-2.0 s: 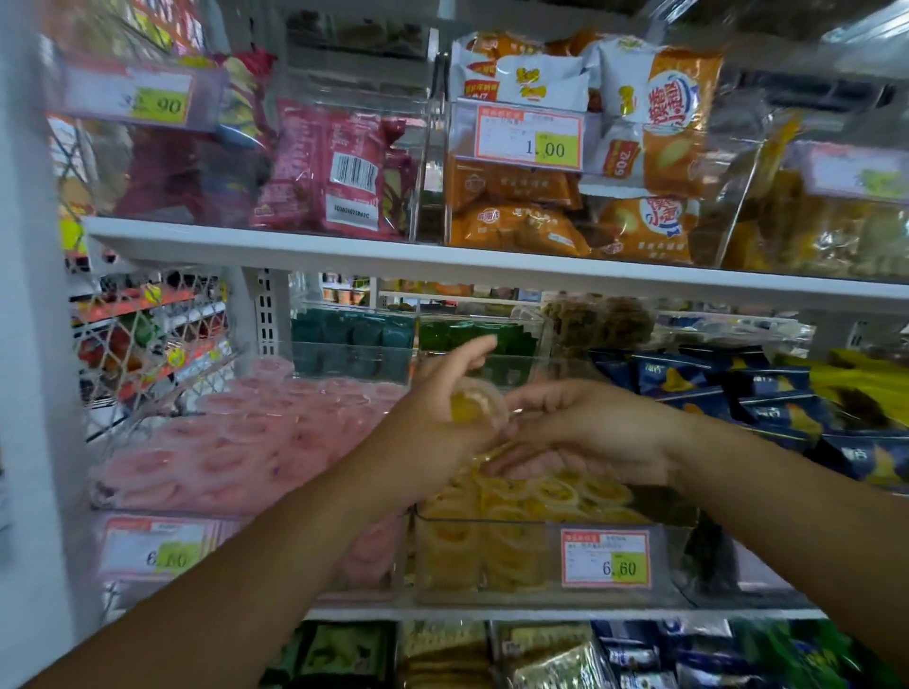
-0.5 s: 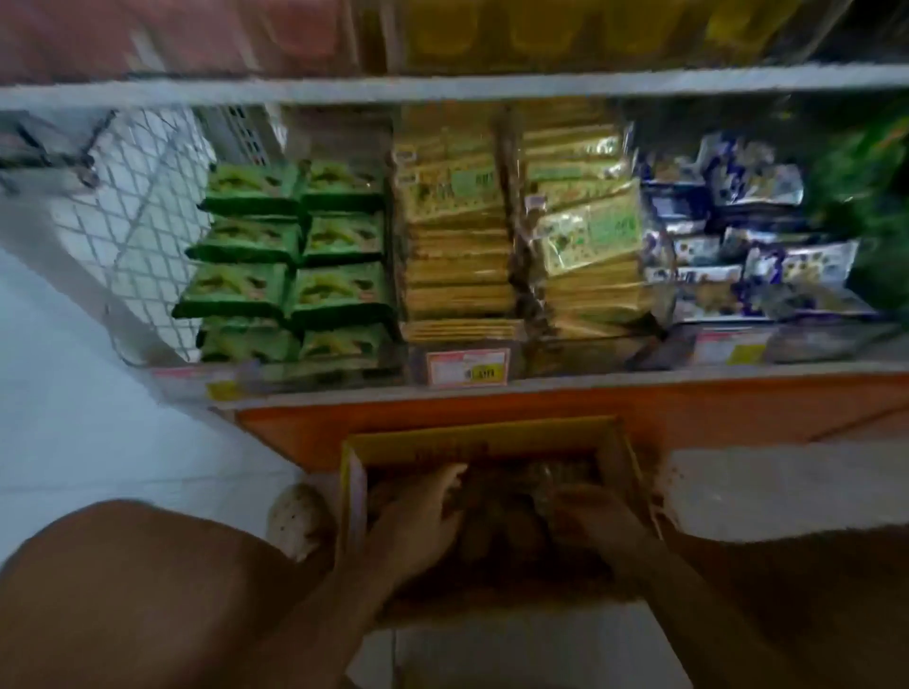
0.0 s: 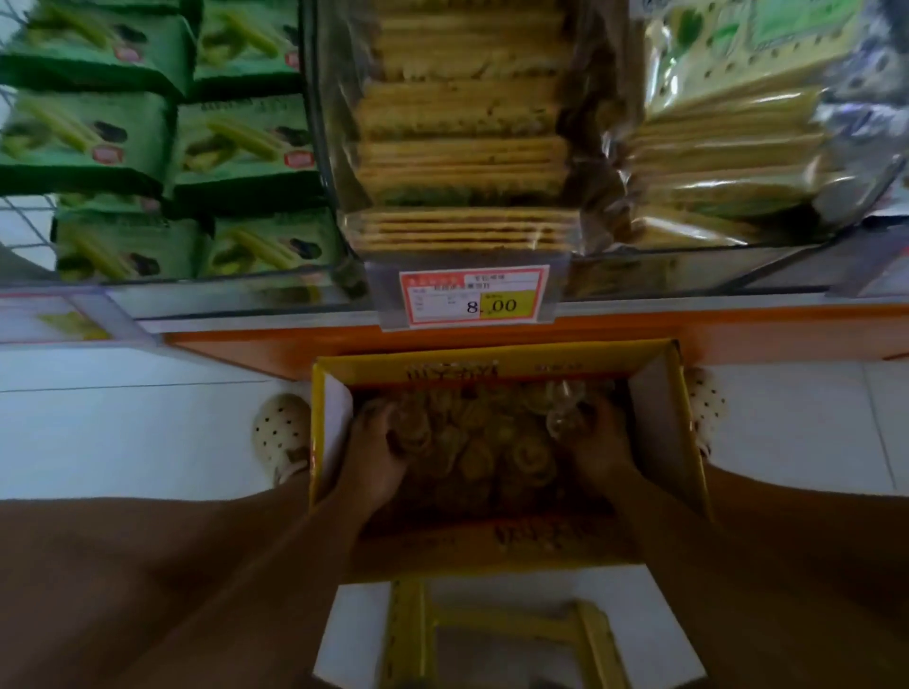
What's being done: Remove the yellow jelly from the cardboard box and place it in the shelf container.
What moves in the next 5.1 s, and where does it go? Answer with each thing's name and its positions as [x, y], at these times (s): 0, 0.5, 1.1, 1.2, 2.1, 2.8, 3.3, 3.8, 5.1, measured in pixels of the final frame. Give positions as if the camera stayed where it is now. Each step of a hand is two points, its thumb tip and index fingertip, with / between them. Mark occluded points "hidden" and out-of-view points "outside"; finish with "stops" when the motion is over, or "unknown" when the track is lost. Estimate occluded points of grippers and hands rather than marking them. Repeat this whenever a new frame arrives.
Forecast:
pink jelly cup: [411, 425] [413, 421] [413, 445] [410, 454] hidden hidden hidden hidden hidden
handful of yellow jelly cups: hidden [533, 459] [533, 461] [541, 469] [564, 471] [566, 467] [565, 471] [574, 472] [530, 476]
left hand: [416, 447]/[398, 397] [424, 446]/[407, 400] [424, 458]/[411, 423] [416, 453]/[408, 430] [513, 410]/[493, 392] [470, 436]/[480, 401] [473, 436]/[475, 391] [510, 416]/[491, 400] [499, 451]/[492, 446]
right hand: [557, 438]/[579, 399] [541, 441]/[541, 404] [522, 462]/[520, 423] [530, 469]/[526, 430] [550, 471]/[547, 427] [551, 463]/[551, 419] [550, 469]/[549, 427] [560, 469]/[561, 427] [537, 408]/[525, 413]

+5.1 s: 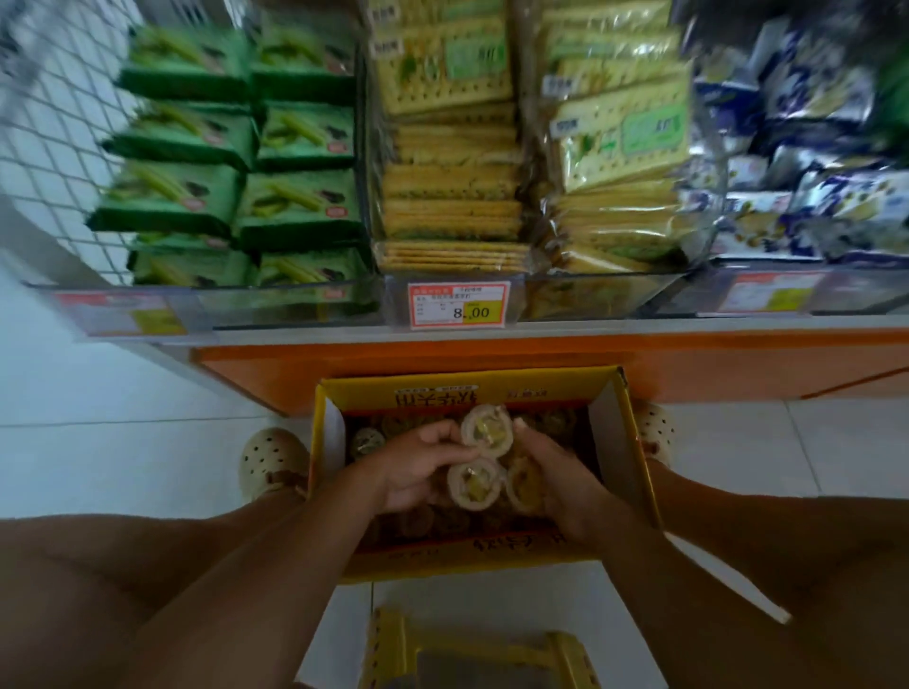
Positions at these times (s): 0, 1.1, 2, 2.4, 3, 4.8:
handful of yellow jelly cups: [504, 480] [601, 271] hidden hidden hidden hidden
handful of yellow jelly cups: [483, 433] [372, 230] hidden hidden hidden hidden
left hand: [477, 456]/[472, 451] [410, 37]/[430, 78] unknown
right hand: [509, 415]/[499, 428] [522, 202]/[508, 207] unknown

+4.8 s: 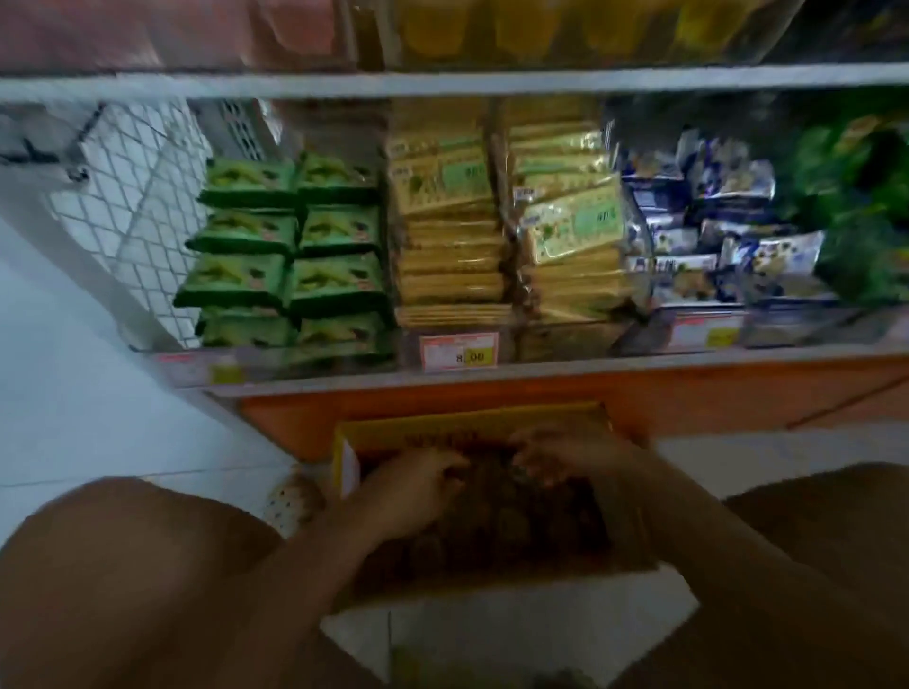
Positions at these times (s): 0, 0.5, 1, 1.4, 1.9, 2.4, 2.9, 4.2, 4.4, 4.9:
handful of yellow jelly cups: hidden hidden hidden hidden hidden hidden [512, 498] [551, 521] [519, 503] [513, 443]
handful of yellow jelly cups: hidden hidden hidden hidden hidden hidden hidden [490, 518] [482, 492] [449, 404]
left hand: [462, 479]/[475, 477] [420, 530]/[429, 524] [440, 529]/[450, 500] [441, 525]/[448, 494] [460, 527]/[461, 499] [455, 515]/[452, 500] [454, 502]/[454, 495] [488, 488]/[498, 508] [483, 465]/[497, 486] [471, 380]/[465, 369]
right hand: [526, 443]/[512, 447] [516, 511]/[521, 489] [499, 510]/[506, 480] [495, 517]/[498, 506] [481, 521]/[479, 519] [469, 529]/[466, 532] [510, 485]/[496, 479] [532, 491]/[530, 495] [501, 468]/[488, 468] [493, 420]/[488, 411]

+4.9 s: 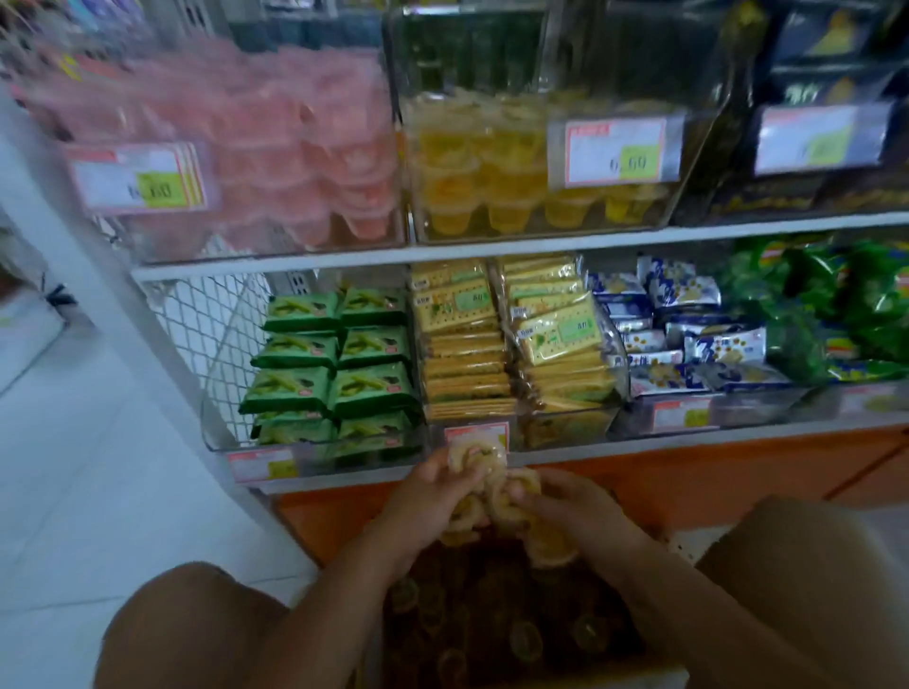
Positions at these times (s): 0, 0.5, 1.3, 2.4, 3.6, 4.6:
handful of yellow jelly cups: [528, 514] outside [577, 96] hidden hidden hidden
handful of yellow jelly cups: [470, 483] [392, 104] [378, 57] [480, 59] outside hidden
left hand: [488, 460]/[482, 452] [402, 77]/[395, 59] [398, 26]/[395, 0] [519, 23]/[496, 22] outside [474, 404]/[491, 394]
right hand: [509, 494]/[505, 488] outside [513, 91]/[555, 90] outside outside [518, 338]/[503, 332]

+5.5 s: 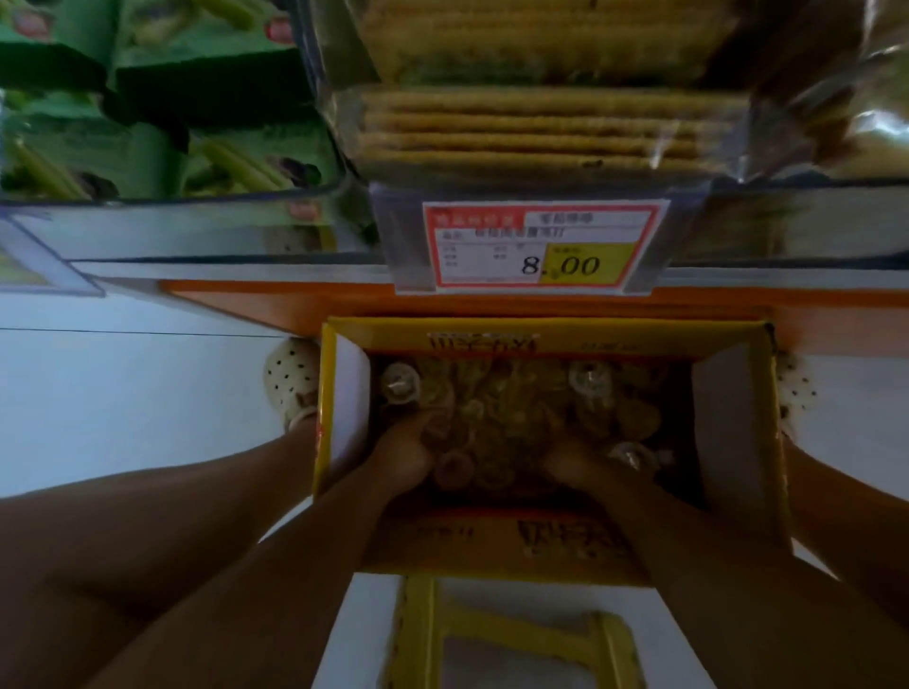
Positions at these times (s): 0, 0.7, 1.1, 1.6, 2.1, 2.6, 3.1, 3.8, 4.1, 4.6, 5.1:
yellow jelly cup: hidden hidden hidden hidden [559, 424] [559, 423] [585, 496] [834, 523] hidden hidden hidden
yellow jelly cup: hidden [520, 449] [526, 450] [528, 442] [528, 441] [527, 441] [533, 527] [543, 676] hidden hidden hidden
handful of yellow jelly cups: hidden hidden hidden hidden [443, 401] [471, 415] [490, 457] hidden hidden hidden hidden
left hand: [439, 450]/[450, 422] [434, 433]/[429, 399] [442, 409]/[421, 376] [453, 408]/[426, 369] [472, 403]/[457, 380] [503, 449]/[487, 408] [537, 511]/[519, 419] unknown
right hand: [530, 463]/[531, 403] [522, 445]/[525, 412] [528, 461]/[535, 426] [525, 453]/[537, 422] [526, 454]/[539, 424] [525, 457]/[537, 418] [529, 546]/[546, 470] [863, 524]/[816, 407] unknown

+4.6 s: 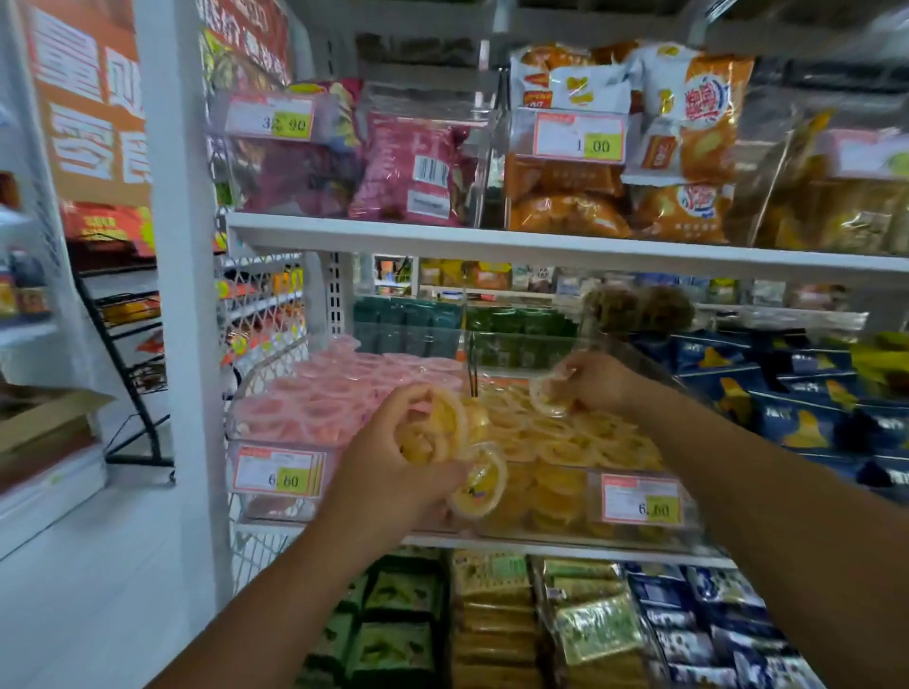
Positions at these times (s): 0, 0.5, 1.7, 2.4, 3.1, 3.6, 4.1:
yellow jelly cup: [477, 482] [489, 451] hidden hidden hidden hidden hidden
handful of yellow jelly cups: [438, 428] [450, 398] [502, 379] [479, 390] [484, 389] [520, 363] [505, 375]
left hand: [479, 458]/[453, 393] [484, 431]/[464, 362] [525, 410]/[508, 346] [513, 415]/[482, 345] [524, 421]/[498, 348] [502, 408]/[496, 345] [499, 412]/[493, 356]
right hand: [545, 390]/[549, 382] [543, 399]/[536, 392] [561, 349]/[547, 359] [634, 393]/[607, 385] [622, 403]/[600, 393] [528, 357]/[527, 353] [510, 366]/[503, 375]

